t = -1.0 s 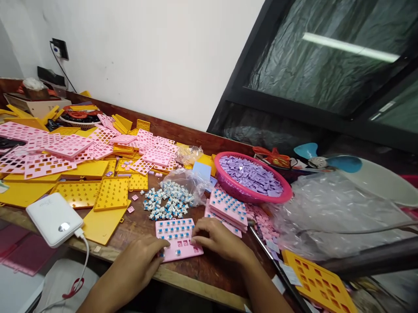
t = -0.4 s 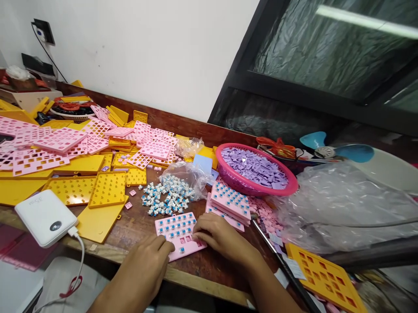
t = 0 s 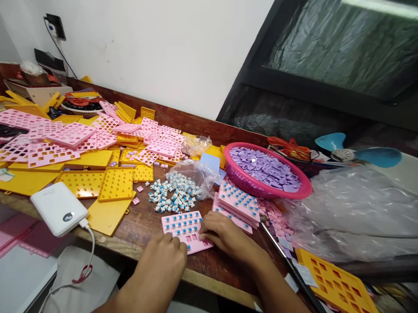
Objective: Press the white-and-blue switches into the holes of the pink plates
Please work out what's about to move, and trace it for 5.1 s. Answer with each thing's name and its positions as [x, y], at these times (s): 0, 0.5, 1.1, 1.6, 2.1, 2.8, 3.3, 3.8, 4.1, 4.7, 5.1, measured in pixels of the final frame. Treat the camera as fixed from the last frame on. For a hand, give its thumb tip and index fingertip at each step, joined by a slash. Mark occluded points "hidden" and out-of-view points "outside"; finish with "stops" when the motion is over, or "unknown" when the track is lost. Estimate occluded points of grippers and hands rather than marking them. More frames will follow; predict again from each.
pink plate with switch holes: [187, 232] [187, 234] [187, 234] [187, 232] [184, 232] [182, 232] [182, 233] [184, 232] [184, 233] [180, 233] [178, 233]
white-and-blue switch: hidden hidden [157, 208] hidden hidden hidden hidden hidden hidden [182, 238] [182, 238]
white-and-blue switch: hidden hidden hidden hidden [177, 202] [199, 217] [200, 229] [200, 232] [198, 233] [194, 237] [194, 237]
left hand: [175, 257]/[179, 257] [170, 241]/[173, 240] [156, 209]/[159, 208] [191, 244]/[194, 243] [190, 241]/[192, 238] [180, 237]/[183, 239] [183, 237]/[182, 242] [184, 235]/[183, 240] [185, 236]/[183, 241] [158, 205]/[161, 205] [148, 202]/[155, 202]
right hand: [198, 234]/[202, 238] [200, 239]/[201, 239] [199, 237]/[202, 240] [197, 237]/[202, 240] [177, 209]/[174, 202] [198, 214]/[196, 218] [199, 234]/[195, 227] [200, 233]/[197, 234] [202, 232]/[199, 233] [200, 233]/[199, 234] [181, 212]/[174, 208]

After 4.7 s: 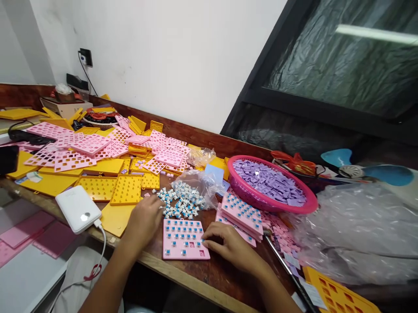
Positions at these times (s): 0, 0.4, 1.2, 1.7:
white-and-blue switch: hidden [184, 213] [206, 231] [203, 253]
white-and-blue switch: hidden [157, 201] [172, 216] hidden
left hand: [165, 211]/[168, 211] [155, 208]/[161, 209] [173, 217]/[175, 218] [195, 243]/[193, 246]
right hand: [203, 241]/[203, 241] [185, 219]/[179, 215] [203, 234]/[201, 232] [199, 258]/[202, 254]

